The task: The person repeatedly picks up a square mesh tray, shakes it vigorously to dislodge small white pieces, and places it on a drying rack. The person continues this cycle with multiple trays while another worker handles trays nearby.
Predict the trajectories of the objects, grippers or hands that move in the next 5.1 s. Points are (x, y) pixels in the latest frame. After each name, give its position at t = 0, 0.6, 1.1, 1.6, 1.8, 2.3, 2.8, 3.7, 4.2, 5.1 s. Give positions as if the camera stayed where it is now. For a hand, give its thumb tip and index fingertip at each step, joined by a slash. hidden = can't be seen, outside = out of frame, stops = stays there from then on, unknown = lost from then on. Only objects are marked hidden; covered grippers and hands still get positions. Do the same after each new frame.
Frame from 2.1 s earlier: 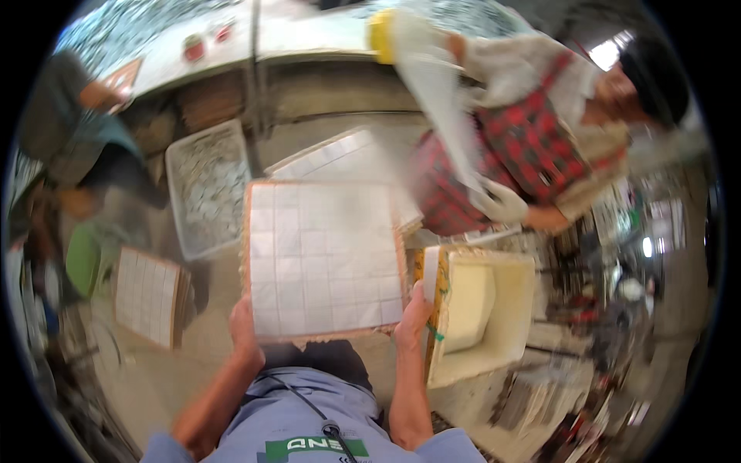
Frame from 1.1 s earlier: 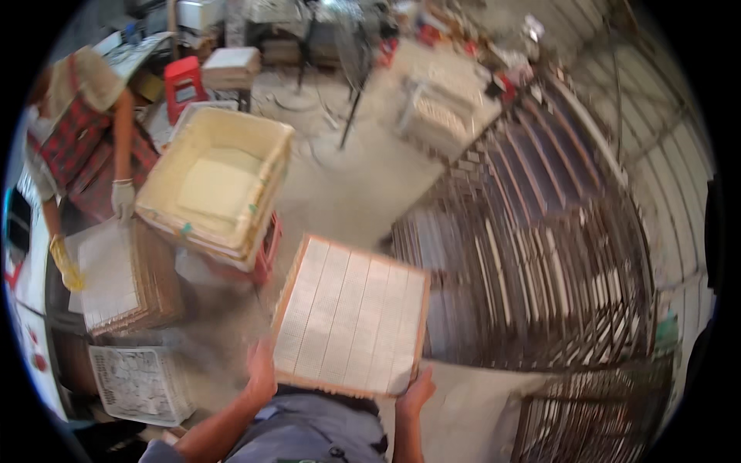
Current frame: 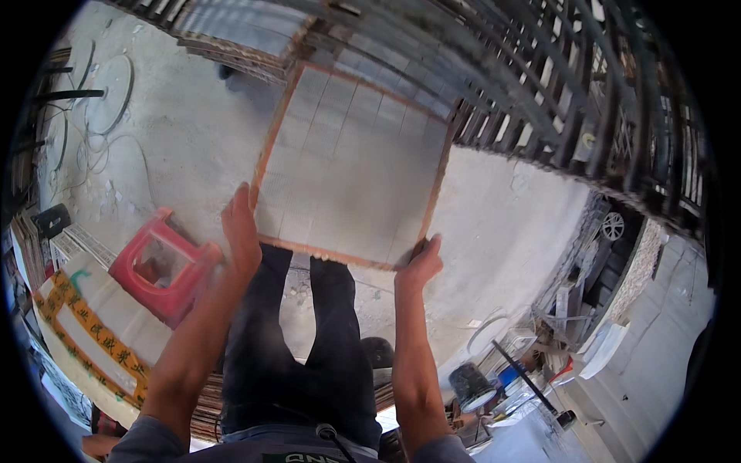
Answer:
square tray of white tiles with mesh: (351, 166) (377, 127) (391, 90) (394, 91) (394, 87) (397, 82) (401, 81) (396, 70) (387, 92) (387, 92)
left hand: (242, 189)/(253, 200) (276, 115)/(285, 119) (308, 54)/(313, 54) (310, 52)/(315, 48) (309, 48)/(317, 44) (345, 31)/(354, 31) (346, 25)/(346, 28) (346, 53)/(339, 47) (275, 288)/(280, 285) (275, 419)/(274, 409)
right hand: (438, 237)/(418, 244) (458, 191)/(440, 180) (476, 160)/(469, 153) (474, 160)/(465, 149) (474, 162)/(463, 152) (473, 160)/(464, 148) (462, 154)/(457, 144) (466, 172)/(457, 173) (384, 248)/(379, 247) (218, 397)/(206, 383)

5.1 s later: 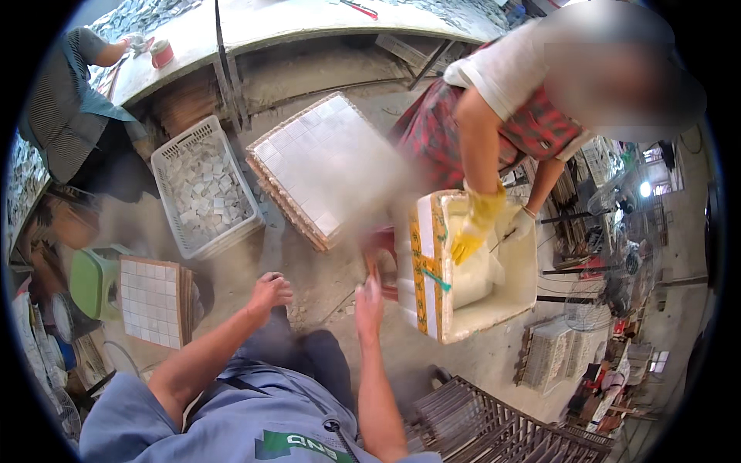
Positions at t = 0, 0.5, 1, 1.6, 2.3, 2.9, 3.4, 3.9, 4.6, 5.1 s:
square tray of white tiles with mesh: (329, 168) (320, 159) (321, 159) (321, 159) (311, 178) (333, 301) (397, 419) (389, 433) (390, 435) (387, 441)
left hand: (282, 281)/(283, 278) (322, 256)/(311, 249) (329, 247)/(321, 248) (323, 247)/(317, 246) (264, 229)/(279, 231) (231, 280)/(251, 285) (348, 362)/(349, 367) (397, 386)/(385, 386) (421, 403)/(408, 400) (418, 413)/(408, 411)
right hand: (361, 288)/(371, 280) (390, 158)/(398, 155) (398, 157)/(400, 157) (407, 152)/(407, 155) (411, 181)/(401, 196) (401, 371)/(384, 371) outside/(351, 460) outside/(327, 459) (333, 454)/(334, 442) (333, 460)/(336, 451)

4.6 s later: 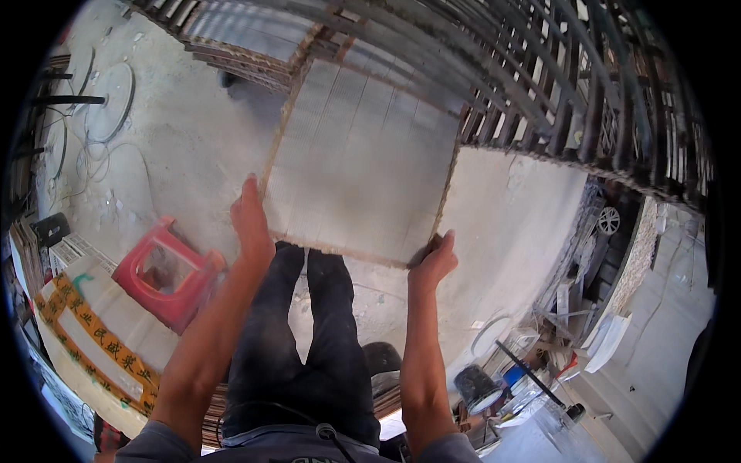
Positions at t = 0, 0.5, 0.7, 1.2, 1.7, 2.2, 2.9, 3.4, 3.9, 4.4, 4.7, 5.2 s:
square tray of white tiles with mesh: (361, 162) (384, 132) (390, 114) (405, 94) (412, 88) (411, 88) (401, 79) hidden hidden hidden hidden hidden
left hand: (251, 179)/(267, 188) (284, 127)/(296, 141) (297, 92)/(307, 99) (320, 48)/(326, 48) (363, 25)/(376, 26) (351, 48)/(339, 55) (276, 312)/(290, 308) (300, 403)/(302, 391) (294, 435)/(289, 427) (265, 431)/(263, 421) (251, 427)/(254, 416) (244, 426)/(242, 418)
right hand: (452, 234)/(428, 233) (468, 201)/(448, 197) (479, 181)/(461, 167) (483, 174)/(473, 161) (482, 157)/(481, 143) (471, 199)/(462, 194) (404, 233)/(397, 237) (295, 285)/(298, 283) (266, 439)/(261, 428) (192, 421)/(179, 414) (178, 418)/(162, 414) (169, 414)/(158, 409)

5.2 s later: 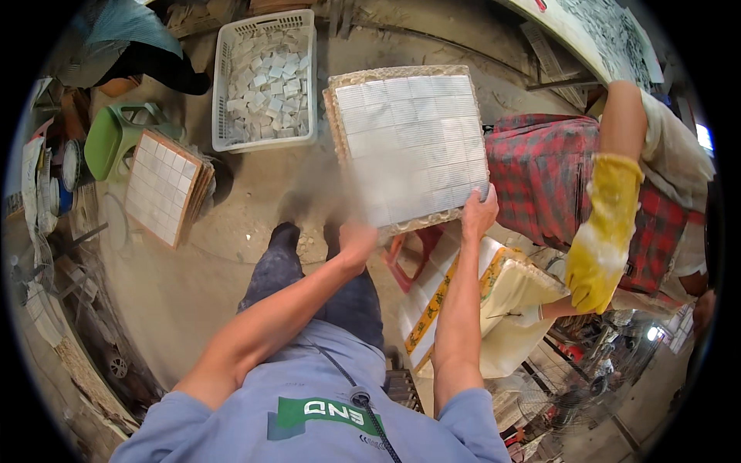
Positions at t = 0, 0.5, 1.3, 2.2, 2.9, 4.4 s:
square tray of white tiles with mesh: (411, 147) (408, 150) (410, 149) (419, 144) (383, 162) (346, 397)
left hand: (365, 231)/(366, 224) (351, 219)/(353, 218) (347, 218)/(346, 216) (332, 194)/(353, 192) (250, 183)/(282, 179) (374, 377)/(360, 363)
right hand: (479, 188)/(493, 184) (447, 219)/(456, 216) (388, 236)/(380, 243) (507, 180)/(494, 184) (463, 234)/(441, 236) (291, 412)/(290, 401)

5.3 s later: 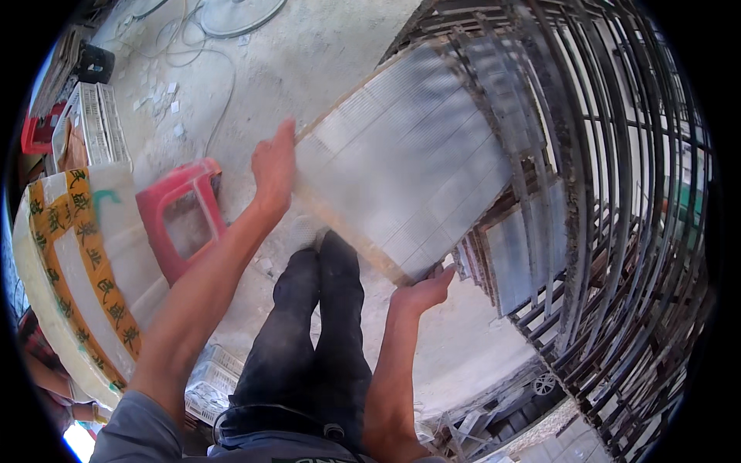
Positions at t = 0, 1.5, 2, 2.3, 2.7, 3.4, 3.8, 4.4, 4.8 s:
square tray of white tiles with mesh: (402, 162) (475, 109) (474, 100) (474, 100) hidden hidden hidden hidden hidden
left hand: (288, 120)/(292, 149) (429, 22)/(444, 37) (342, 173)/(343, 177) (298, 320)/(315, 317) (263, 406)/(271, 395) (244, 441)/(245, 434) (250, 444)/(250, 436) (225, 436)/(222, 429) (196, 423)/(188, 417)
right hand: (454, 268)/(434, 256) (514, 179)/(506, 176) (442, 236)/(431, 235) (331, 303)/(326, 301) (286, 331)/(288, 323) (219, 399)/(224, 392) (200, 400)/(203, 391) (204, 386)/(208, 376) (197, 384)/(191, 381)

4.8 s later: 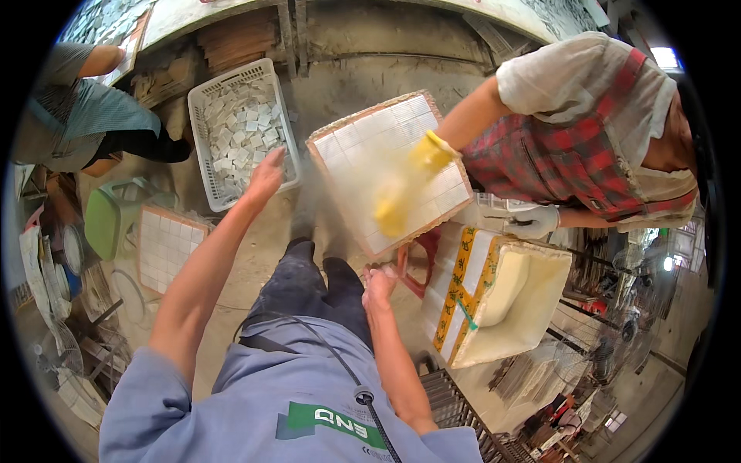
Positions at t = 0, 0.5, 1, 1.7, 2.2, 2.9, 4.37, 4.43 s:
square tray of white tiles with mesh: (390, 174) (393, 176) (396, 171) (392, 173) (383, 169) (380, 161) (399, 189) (407, 191)
left hand: (279, 171)/(283, 148) (319, 155)/(318, 135) (316, 154)/(312, 147) (311, 144)/(317, 140) (322, 138)/(318, 141) (316, 136)/(315, 137) (329, 143)/(319, 160) (327, 140)/(318, 155)
right hand: (370, 271)/(374, 266) (375, 253)/(377, 246) (376, 253)/(373, 255) (388, 257)/(381, 259) (333, 179)/(346, 157) (315, 143)/(315, 139) (425, 263)/(412, 261) (428, 262)/(413, 259)

